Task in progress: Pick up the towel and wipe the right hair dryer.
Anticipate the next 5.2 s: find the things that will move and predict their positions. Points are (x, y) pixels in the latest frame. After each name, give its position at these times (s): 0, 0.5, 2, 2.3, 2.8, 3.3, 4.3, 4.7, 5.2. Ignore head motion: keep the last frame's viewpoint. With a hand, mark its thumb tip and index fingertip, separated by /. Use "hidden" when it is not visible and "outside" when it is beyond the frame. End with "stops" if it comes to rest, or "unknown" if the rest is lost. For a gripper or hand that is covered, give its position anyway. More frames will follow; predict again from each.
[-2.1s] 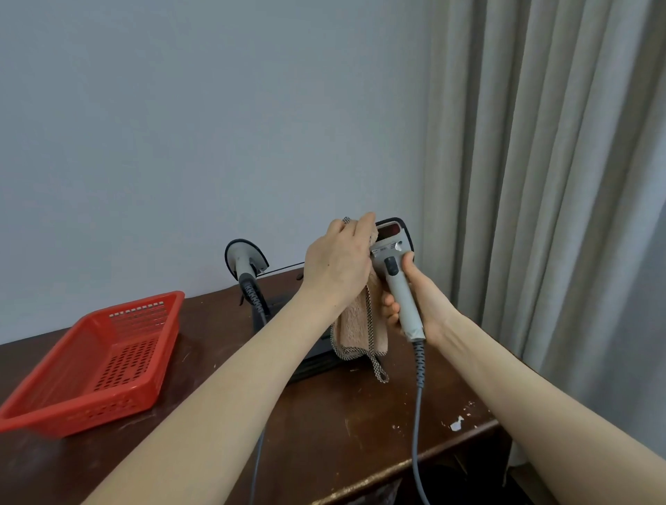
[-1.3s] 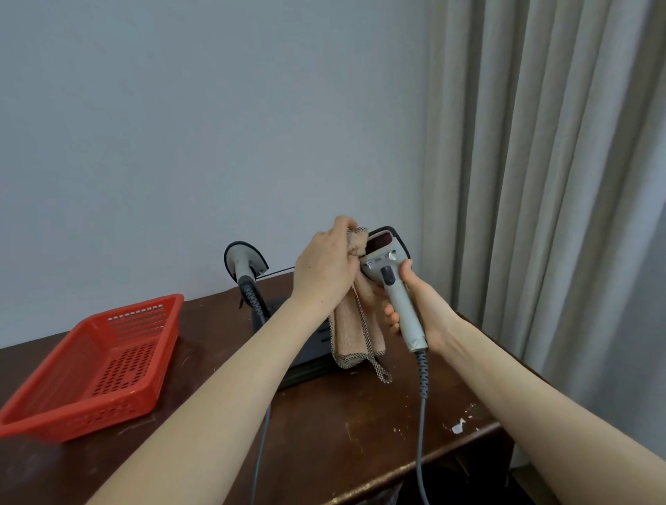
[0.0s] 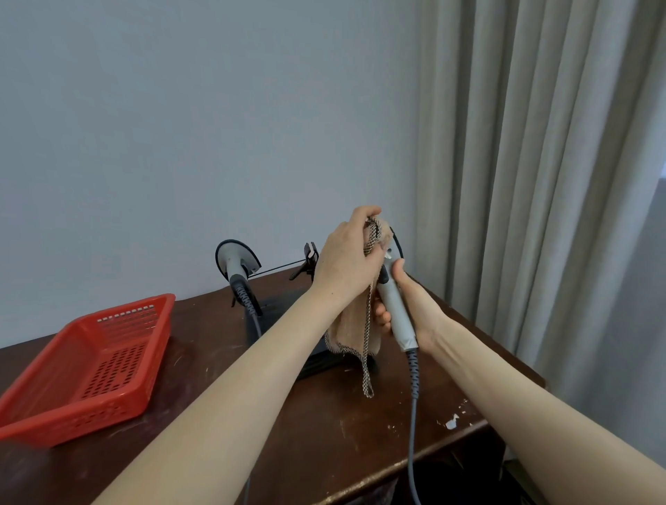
beige towel with checkered trim: (354, 314) (348, 316) (372, 313) (341, 314) (346, 321) (334, 320) (339, 316) (352, 320) (364, 308)
left hand: (381, 239)/(380, 210) (358, 241)/(362, 213) (372, 245)/(386, 218) (348, 243)/(352, 229) (352, 249)/(356, 231) (344, 245)/(343, 227) (359, 240)/(362, 219) (361, 254)/(367, 234) (365, 252)/(377, 235)
right hand: (392, 256)/(374, 298) (394, 253)/(374, 293) (395, 253)/(382, 296) (402, 256)/(371, 294) (398, 259)/(373, 298) (403, 251)/(368, 288) (409, 253)/(378, 290) (403, 256)/(379, 294) (406, 250)/(383, 289)

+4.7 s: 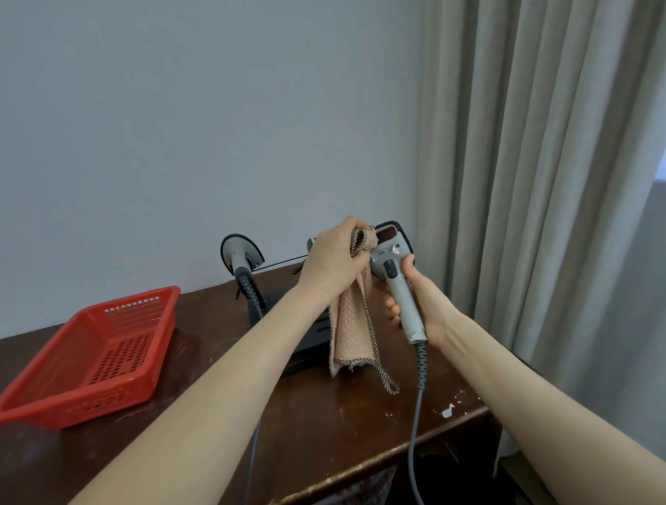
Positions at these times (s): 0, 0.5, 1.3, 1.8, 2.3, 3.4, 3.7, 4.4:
gray corded barcode scanner (hair dryer): (392, 269) (394, 263) (408, 266) (403, 265) stops
beige towel with checkered trim: (353, 312) (364, 301) (384, 317) (373, 293) (371, 299) (367, 308) (374, 309) (352, 313)
left hand: (363, 249)/(369, 230) (366, 246)/(378, 231) (395, 260)/(419, 240) (399, 218)/(407, 203) (373, 233)/(378, 221) (374, 249)/(380, 234) (391, 237)/(401, 225) (371, 241)/(385, 234)
right hand: (403, 251)/(379, 288) (406, 246)/(383, 283) (417, 238)/(393, 274) (412, 246)/(391, 283) (416, 254)/(394, 289) (416, 254)/(390, 290) (414, 253)/(387, 285) (414, 251)/(381, 287)

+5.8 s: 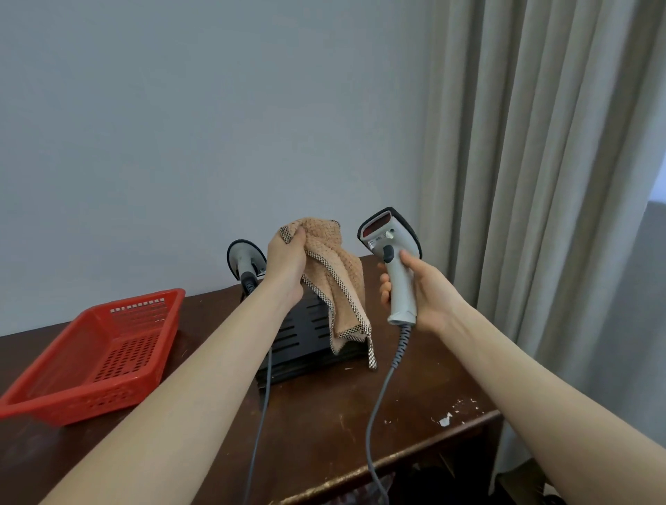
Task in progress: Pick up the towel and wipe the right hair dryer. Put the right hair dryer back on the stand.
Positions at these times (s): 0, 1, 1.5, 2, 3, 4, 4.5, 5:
gray corded barcode scanner (hair dryer): (394, 254) (393, 260) (377, 256) (354, 229) (327, 225) (315, 230) (310, 236) (312, 242)
beige towel with checkered trim: (331, 276) (328, 346) (340, 381) stops
left hand: (299, 227)/(308, 225) (340, 277)/(338, 261) (372, 314)/(370, 323) (375, 286)/(371, 282) (317, 283)/(291, 268) (321, 277)/(312, 284) stops
right hand: (393, 252)/(377, 266) (393, 252)/(379, 273) (380, 252)/(365, 266) (351, 242)/(344, 241) (326, 244)/(334, 242) (321, 245)/(325, 234) (317, 248)/(317, 225) (318, 251)/(320, 237)

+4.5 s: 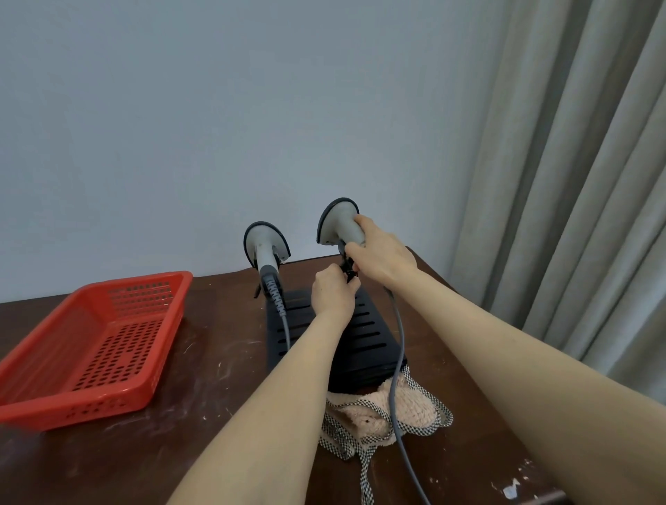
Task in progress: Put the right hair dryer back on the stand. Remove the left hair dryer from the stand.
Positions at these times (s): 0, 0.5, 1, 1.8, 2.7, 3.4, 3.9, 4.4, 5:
left hand: (352, 277)/(343, 281) (353, 277)/(346, 281) (346, 277)/(345, 282) (351, 278)/(341, 271) (337, 275)/(334, 272) (330, 277)/(332, 279) (329, 274)/(328, 277) (326, 265)/(325, 256) (230, 227)/(240, 212)
right hand: (353, 243)/(354, 213) (354, 246)/(355, 228) (353, 257)/(353, 233) (353, 262)/(356, 247) (351, 260)/(354, 245) (350, 264)/(349, 236) (344, 267)/(352, 240) (339, 263)/(356, 234) (295, 236)/(313, 203)

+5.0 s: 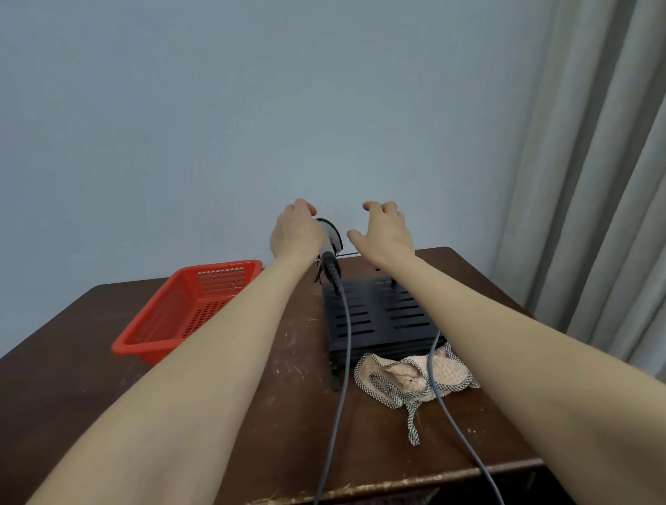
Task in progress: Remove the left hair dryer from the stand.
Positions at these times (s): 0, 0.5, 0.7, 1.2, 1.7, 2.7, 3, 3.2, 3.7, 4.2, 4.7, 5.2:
gray corded barcode scanner (hair dryer) with dark handle base: (329, 244) (323, 239) (329, 238) (331, 239) (340, 216) (413, 229) (423, 242) (430, 245) (434, 255) (446, 266) (440, 277) (431, 276)
left hand: (301, 219)/(308, 208) (335, 277)/(327, 274) (342, 277)/(328, 268) (334, 278)/(332, 280) (340, 278)/(330, 278) (394, 227)/(399, 248) (414, 239)/(414, 248) (423, 244)/(421, 252) (428, 247)/(424, 259) (398, 262)/(400, 266) (335, 260)/(346, 258) (302, 260)/(323, 266)
right hand: (352, 227)/(367, 200) (313, 252)/(340, 245) (323, 254)/(339, 247) (324, 253)/(341, 242) (335, 227)/(343, 220) (424, 253)/(404, 253) (432, 278)/(410, 271) (424, 264)/(412, 270) (436, 238)/(410, 271) (446, 254)/(421, 277) (422, 263)/(417, 287) (410, 270)/(412, 290)

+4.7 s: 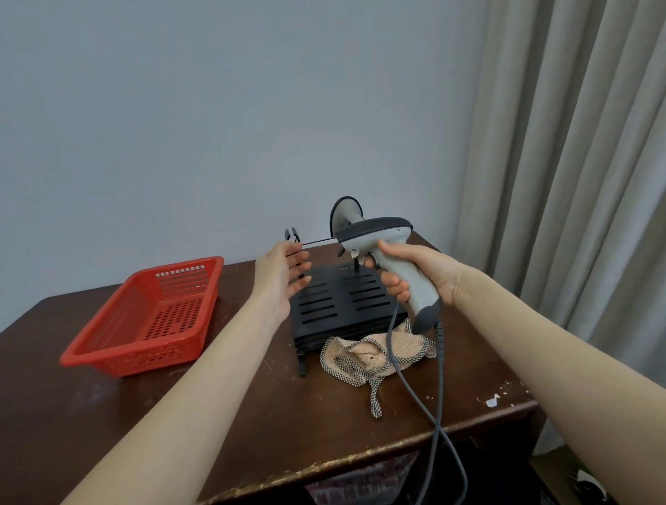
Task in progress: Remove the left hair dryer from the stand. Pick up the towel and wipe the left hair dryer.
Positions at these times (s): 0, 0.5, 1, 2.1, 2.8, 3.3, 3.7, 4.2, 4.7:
gray corded barcode scanner (hair dryer) with dark handle base: (391, 255) (383, 255) (380, 254) (355, 264) (365, 250) (386, 238) (371, 228) (373, 196) (365, 209)
beige towel with checkered trim: (375, 355) (375, 355) (375, 355) (375, 355) (375, 355) (377, 352) (312, 283) (363, 241) (402, 253)
left hand: (293, 248)/(303, 246) (260, 250)/(281, 255) (254, 251)/(277, 257) (242, 236)/(286, 248) (299, 257)/(313, 258) (364, 344)/(357, 345) (309, 235)/(316, 246) (346, 199)/(359, 192) (397, 256)/(403, 236)
right hand: (374, 244)/(371, 267) (363, 251)/(367, 270) (359, 252)/(364, 271) (332, 264)/(335, 283) (349, 231)/(346, 261) (385, 248)/(365, 247) (376, 231)/(356, 241) (377, 227)/(356, 233) (376, 226)/(382, 233)

